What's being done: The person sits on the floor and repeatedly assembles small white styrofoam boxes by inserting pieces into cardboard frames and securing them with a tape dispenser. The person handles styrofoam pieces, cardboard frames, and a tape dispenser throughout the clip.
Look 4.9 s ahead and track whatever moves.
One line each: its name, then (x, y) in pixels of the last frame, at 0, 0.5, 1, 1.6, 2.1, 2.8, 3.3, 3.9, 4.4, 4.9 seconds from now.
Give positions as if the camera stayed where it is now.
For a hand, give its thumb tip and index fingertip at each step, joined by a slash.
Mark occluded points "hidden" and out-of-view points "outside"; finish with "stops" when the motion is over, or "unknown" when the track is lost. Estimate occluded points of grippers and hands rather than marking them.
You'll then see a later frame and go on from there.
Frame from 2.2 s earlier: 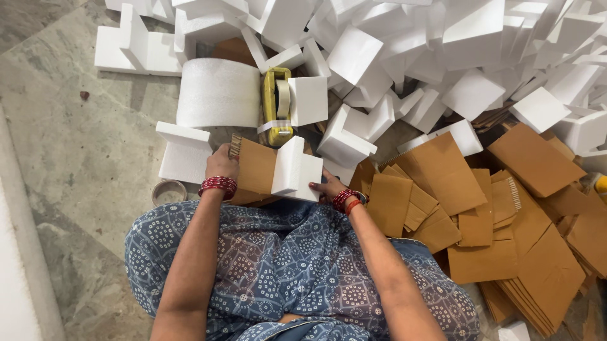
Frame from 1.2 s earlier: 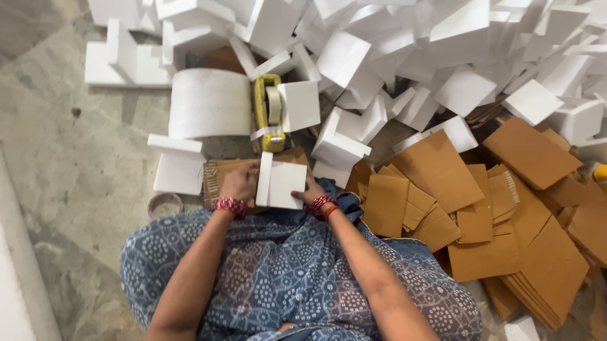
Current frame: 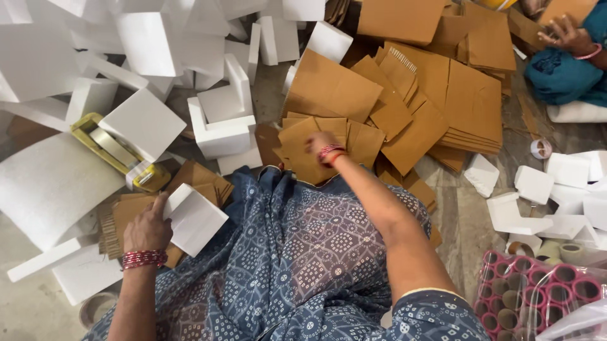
white styrofoam corner piece: (193, 219) (193, 223) (195, 219) (189, 190) (183, 191) (195, 218) (205, 240) (171, 207) (173, 205) (173, 201)
plain brown cardboard sheet: (305, 152) (296, 162) (305, 146) (198, 234) (183, 227) (182, 225) (150, 239) (162, 241) (146, 252) (149, 250)
left hand: (168, 221)/(166, 195) (166, 223)/(164, 198) (167, 222)/(165, 194) (159, 238)/(155, 234) (153, 234)/(149, 224) (162, 246)/(166, 214) (170, 219)/(166, 198) (169, 220)/(166, 191) (159, 207)/(168, 196) (157, 217)/(151, 210)
right hand: (308, 137)/(301, 142) (306, 162)/(314, 158) (315, 138)/(316, 138) (207, 226)/(197, 210) (192, 222)/(187, 200) (200, 221)/(196, 205) (190, 225)/(188, 209) (209, 224)/(205, 210) (200, 224)/(200, 211) (187, 223)/(192, 208)

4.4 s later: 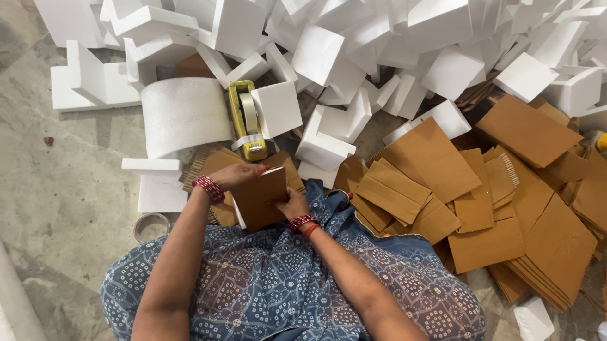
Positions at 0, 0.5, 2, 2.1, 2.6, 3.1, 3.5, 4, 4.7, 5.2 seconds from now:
left hand: (266, 170)/(270, 165) (255, 177)/(254, 169) (252, 172)/(253, 167) (253, 175)/(253, 163) (265, 171)/(258, 158) (256, 170)/(258, 159) (251, 170)/(259, 159) (249, 170)/(258, 158) (256, 174)/(258, 161) (255, 177)/(257, 162)
right hand: (271, 202)/(276, 192) (264, 194)/(272, 185) (256, 222)/(250, 200) (256, 222)/(248, 202) (258, 201)/(255, 184) (256, 192)/(253, 185) (263, 215)/(254, 199) (267, 201)/(262, 190) (267, 175)/(263, 150) (266, 195)/(279, 161)

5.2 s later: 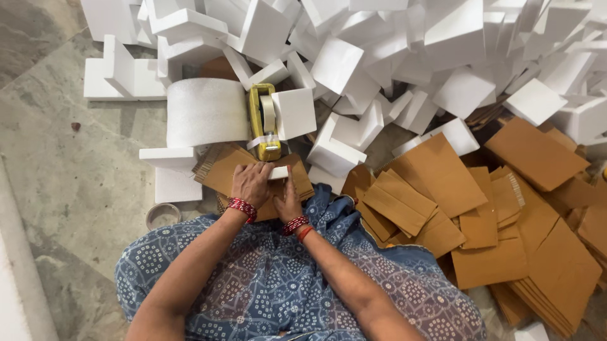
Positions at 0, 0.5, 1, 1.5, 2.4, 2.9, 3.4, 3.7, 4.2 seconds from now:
right hand: (275, 199)/(291, 167) (279, 182)/(278, 164) (268, 134)/(273, 141) (286, 188)/(289, 190) (284, 181)/(289, 179) (272, 150)/(271, 155) (269, 154)/(273, 160) (270, 173)/(276, 174) (290, 190)/(282, 160)

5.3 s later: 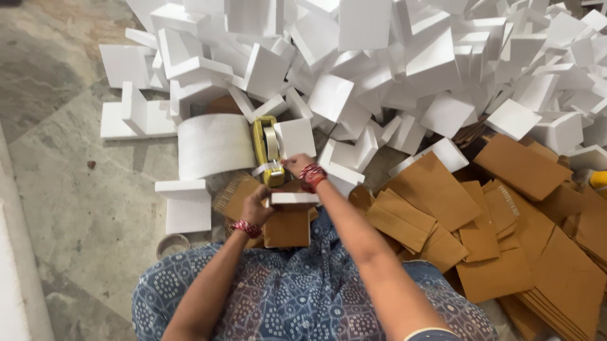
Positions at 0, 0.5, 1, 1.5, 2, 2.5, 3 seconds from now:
left hand: (279, 205)/(274, 193) (282, 205)/(277, 194) (277, 207)/(278, 194) (283, 214)/(281, 198) (284, 216)/(282, 204) (285, 218)/(282, 206) (285, 212)/(277, 190)
right hand: (281, 162)/(289, 166) (286, 189)/(288, 193) (287, 223)/(288, 224) (281, 218)/(281, 213) (291, 190)/(289, 191) (274, 184)/(276, 189) (282, 199)/(290, 199)

